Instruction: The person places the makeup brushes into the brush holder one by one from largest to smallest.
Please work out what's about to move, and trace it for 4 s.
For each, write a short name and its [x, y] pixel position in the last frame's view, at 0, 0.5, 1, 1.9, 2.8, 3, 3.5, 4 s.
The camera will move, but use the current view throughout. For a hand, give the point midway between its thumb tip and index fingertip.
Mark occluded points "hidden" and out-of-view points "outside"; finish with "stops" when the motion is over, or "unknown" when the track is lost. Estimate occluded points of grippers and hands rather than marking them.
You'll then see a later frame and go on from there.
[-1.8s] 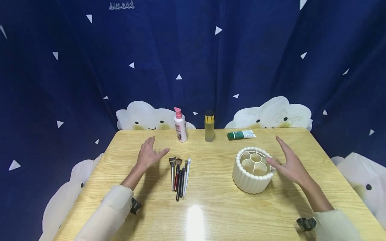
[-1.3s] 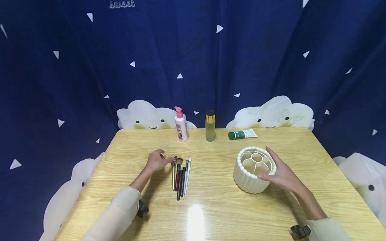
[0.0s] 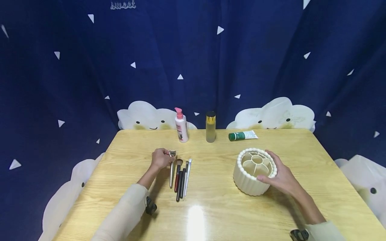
flat wide brush with champagne handle: [172, 169] [184, 151] [204, 140] [243, 133] [250, 147] stops
left hand: [175, 158] [185, 140] [205, 127] [238, 122] [249, 142] [250, 146] [248, 147] [225, 138]

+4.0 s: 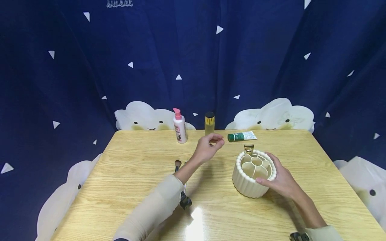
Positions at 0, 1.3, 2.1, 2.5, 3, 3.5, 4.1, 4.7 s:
round powder brush with red handle: [177, 166] [177, 166] [173, 176] [174, 170] [185, 161] [205, 154] [227, 147] [237, 146]
left hand: [224, 140] [178, 168] [177, 172] [177, 164] [188, 155] [207, 146] [225, 139] [236, 141]

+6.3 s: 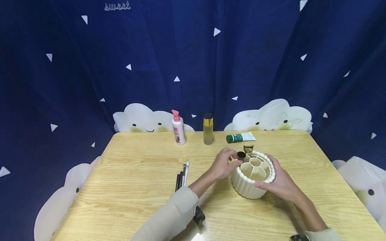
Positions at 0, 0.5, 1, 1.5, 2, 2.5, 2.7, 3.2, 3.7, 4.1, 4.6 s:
black makeup pencil: [178, 183] [178, 183] [178, 183] [178, 183] [178, 183] [175, 191] [176, 191] [176, 183] [187, 170] [200, 165] [220, 160]
left hand: [242, 160] [235, 158] [204, 152] [184, 161] [179, 177] [179, 182] [179, 182] [179, 172] [188, 159] [201, 155] [220, 150]

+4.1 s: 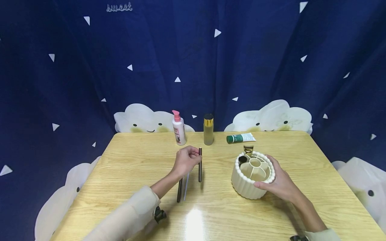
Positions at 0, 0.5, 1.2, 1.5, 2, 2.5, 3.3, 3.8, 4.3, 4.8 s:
black makeup pencil: [200, 165] [220, 160] [235, 158] [239, 162] [243, 170] [244, 171] [247, 175] stops
left hand: [202, 155] [220, 151] [232, 149] [236, 154] [241, 164] [245, 170] [232, 173] [200, 166] [183, 170] [182, 178]

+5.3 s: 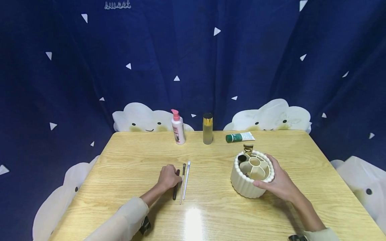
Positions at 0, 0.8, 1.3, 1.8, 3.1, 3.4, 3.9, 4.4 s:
dark brown makeup pencil: [176, 185] [186, 173] [203, 169] [218, 161] [239, 163] [240, 167] [241, 166] [241, 162]
left hand: [179, 180] [189, 165] [206, 160] [217, 151] [238, 158] [241, 162] [242, 165] [237, 165]

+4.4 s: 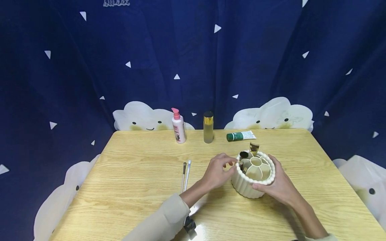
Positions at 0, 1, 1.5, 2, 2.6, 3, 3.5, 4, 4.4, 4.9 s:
thin brush with pale handle and brown tip: [183, 181] [183, 181] [182, 183] [179, 183] [180, 184] [182, 179] [193, 174] [206, 167] [220, 159] [228, 146]
left hand: [238, 164] [187, 168] [185, 172] [183, 174] [185, 173] [188, 165] [195, 157] [206, 151] [216, 145] [222, 139]

